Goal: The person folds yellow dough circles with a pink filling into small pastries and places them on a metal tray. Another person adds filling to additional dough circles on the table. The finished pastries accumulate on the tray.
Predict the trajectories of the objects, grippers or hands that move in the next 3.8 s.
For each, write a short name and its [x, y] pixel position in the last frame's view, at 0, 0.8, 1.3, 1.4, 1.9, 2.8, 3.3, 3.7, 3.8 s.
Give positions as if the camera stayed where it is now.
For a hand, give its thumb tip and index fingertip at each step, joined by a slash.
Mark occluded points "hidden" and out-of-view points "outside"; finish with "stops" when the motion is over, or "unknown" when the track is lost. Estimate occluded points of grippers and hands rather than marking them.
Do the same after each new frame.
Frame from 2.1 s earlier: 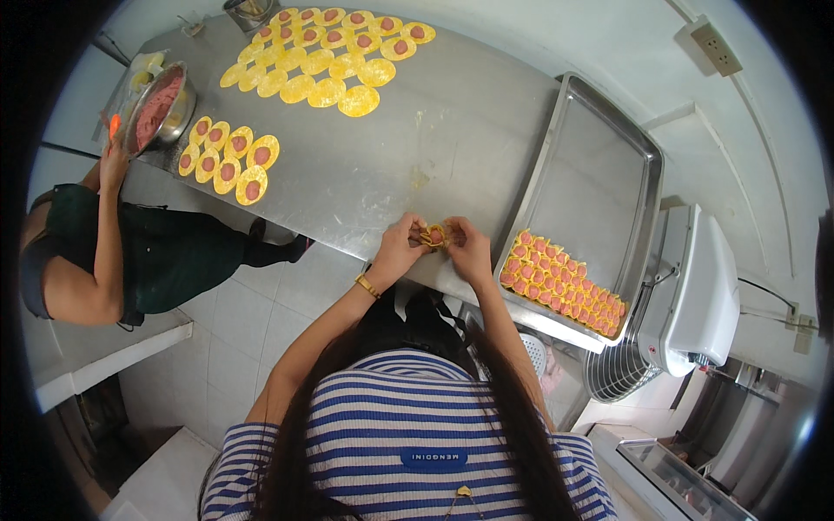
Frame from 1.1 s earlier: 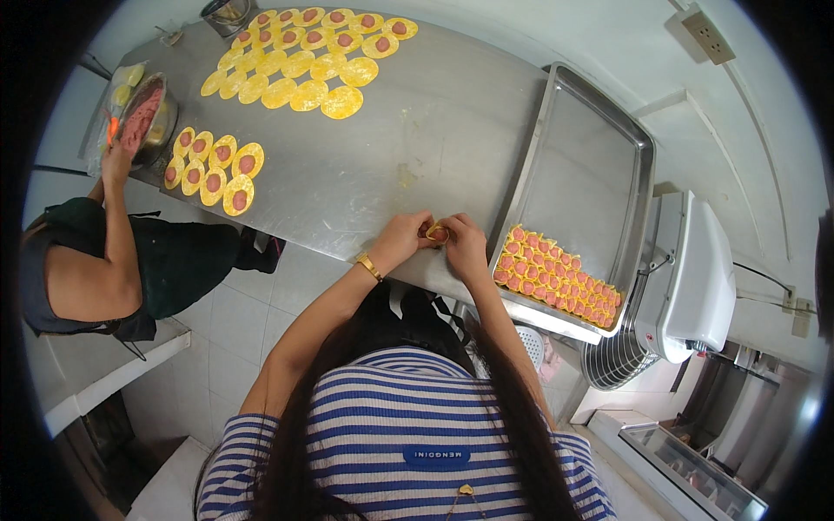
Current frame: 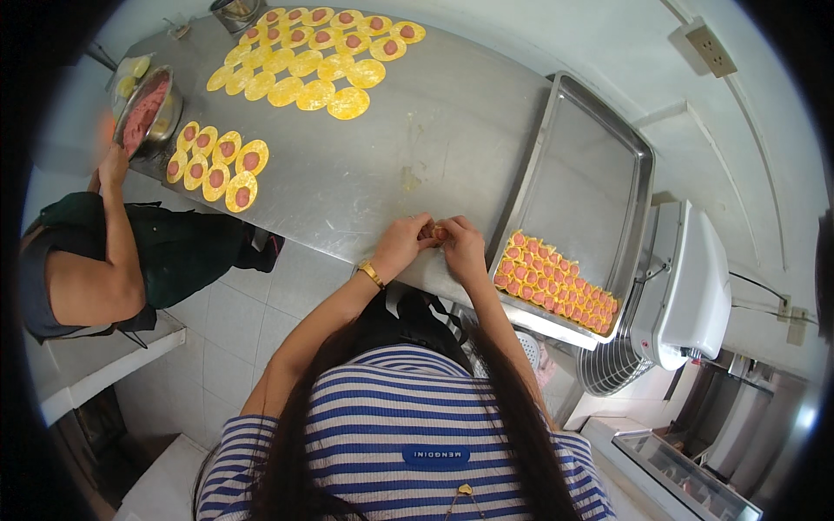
yellow dough wrapper with pink filling: [437, 233] [431, 232] [432, 231] [432, 233] [589, 253] [576, 269] stops
left hand: [434, 240]/[427, 228] [348, 231]/[342, 224] [241, 216]/[233, 215] [240, 214]/[232, 214] [232, 203]/[225, 210] [234, 205]/[228, 210] [234, 200]/[224, 199] [234, 195]/[232, 192] [233, 197]/[231, 196]
right hand: [448, 240]/[441, 221] [439, 242]/[433, 222] [442, 240]/[432, 223] [441, 241]/[433, 224] [583, 258]/[591, 244] [579, 271]/[572, 263] [574, 266]/[567, 258] stops

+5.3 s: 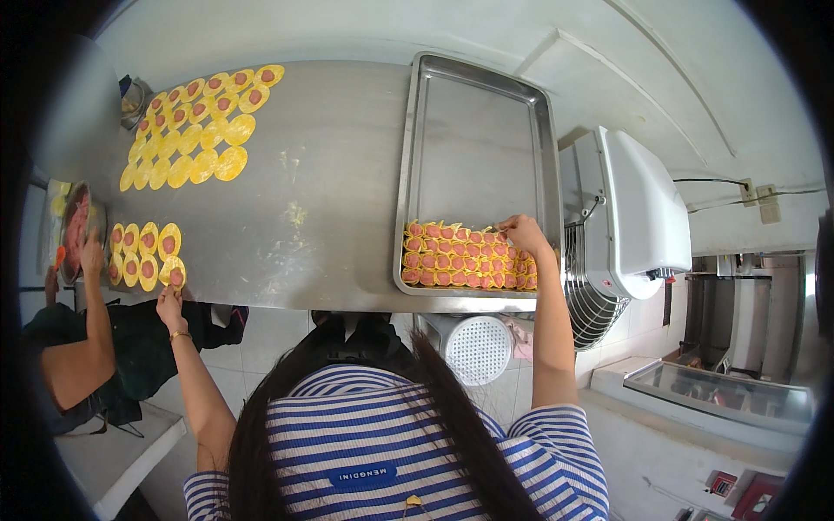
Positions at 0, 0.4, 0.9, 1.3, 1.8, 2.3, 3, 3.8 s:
yellow dough wrapper with pink filling: [173, 275] [176, 272] [293, 233] [326, 253] [325, 252] [321, 245] [333, 259] [344, 261]
left hand: [169, 284]/[170, 283] [174, 277]/[176, 271] [265, 238]/[278, 230] [300, 253]/[309, 250] [311, 257]/[315, 246] [311, 251]/[312, 243] [330, 269]/[321, 259] [346, 268]/[334, 260]
right hand: [507, 233]/[498, 229] [511, 232]/[503, 225] [335, 215]/[326, 220] [340, 244]/[338, 241] [336, 256]/[332, 246] [334, 251]/[332, 241] [345, 262]/[339, 241] [355, 257]/[346, 247]

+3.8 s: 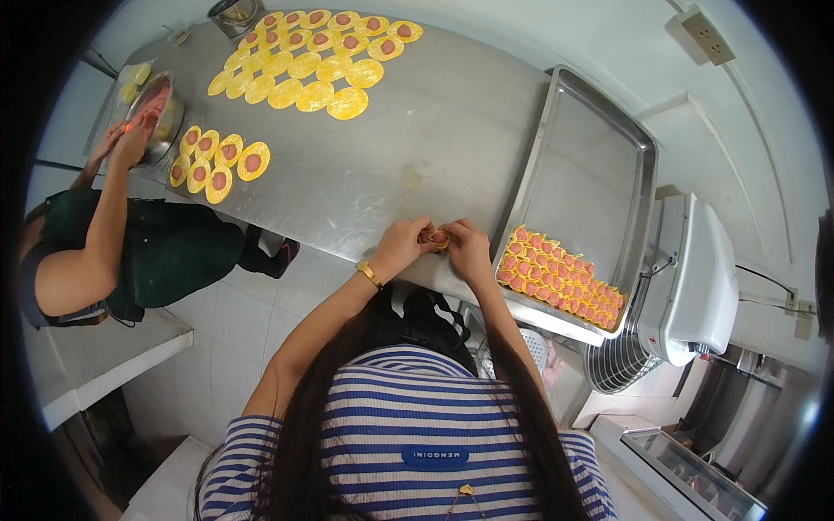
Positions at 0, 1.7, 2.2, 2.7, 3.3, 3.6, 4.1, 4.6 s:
left hand: [438, 246]/[428, 235] [434, 234]/[430, 220] [433, 236]/[429, 223] [307, 211]/[303, 210] [414, 251]/[411, 233] [434, 240]/[430, 220] [435, 239]/[432, 223] [427, 239]/[427, 222]

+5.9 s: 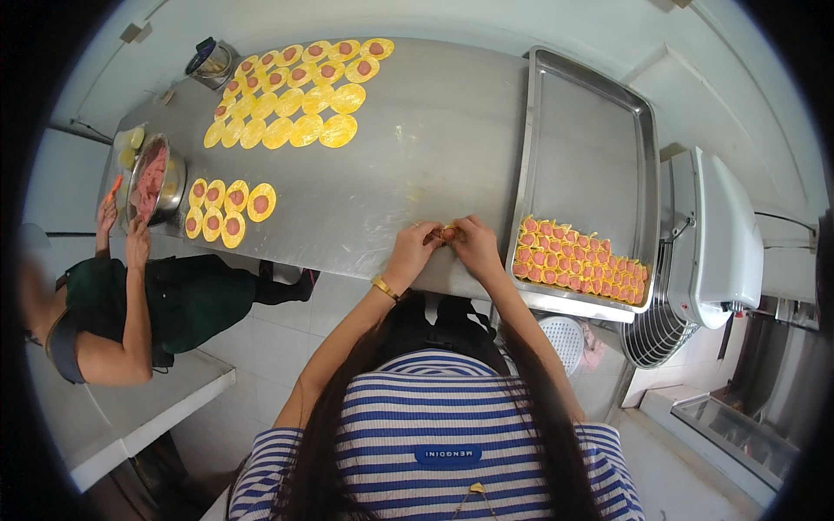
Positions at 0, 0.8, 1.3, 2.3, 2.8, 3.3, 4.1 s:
yellow dough wrapper with pink filling: [447, 233] [444, 234] [445, 236] [609, 246] [606, 246] [607, 246] hidden
yellow dough wrapper with pink filling: [262, 203] [262, 203] [262, 203] [276, 209] [278, 210] [278, 210] [313, 195]
left hand: [439, 240]/[440, 225] [404, 240]/[401, 225] [268, 226]/[261, 227] [276, 219]/[270, 227] [278, 222]/[273, 228] [271, 223]/[271, 229] [301, 206]/[310, 194]
right hand: [454, 238]/[453, 224] [450, 237]/[444, 226] [450, 240]/[443, 230] [610, 251]/[604, 242] [610, 248]/[600, 233] [612, 249]/[601, 235] [560, 215]/[554, 197]

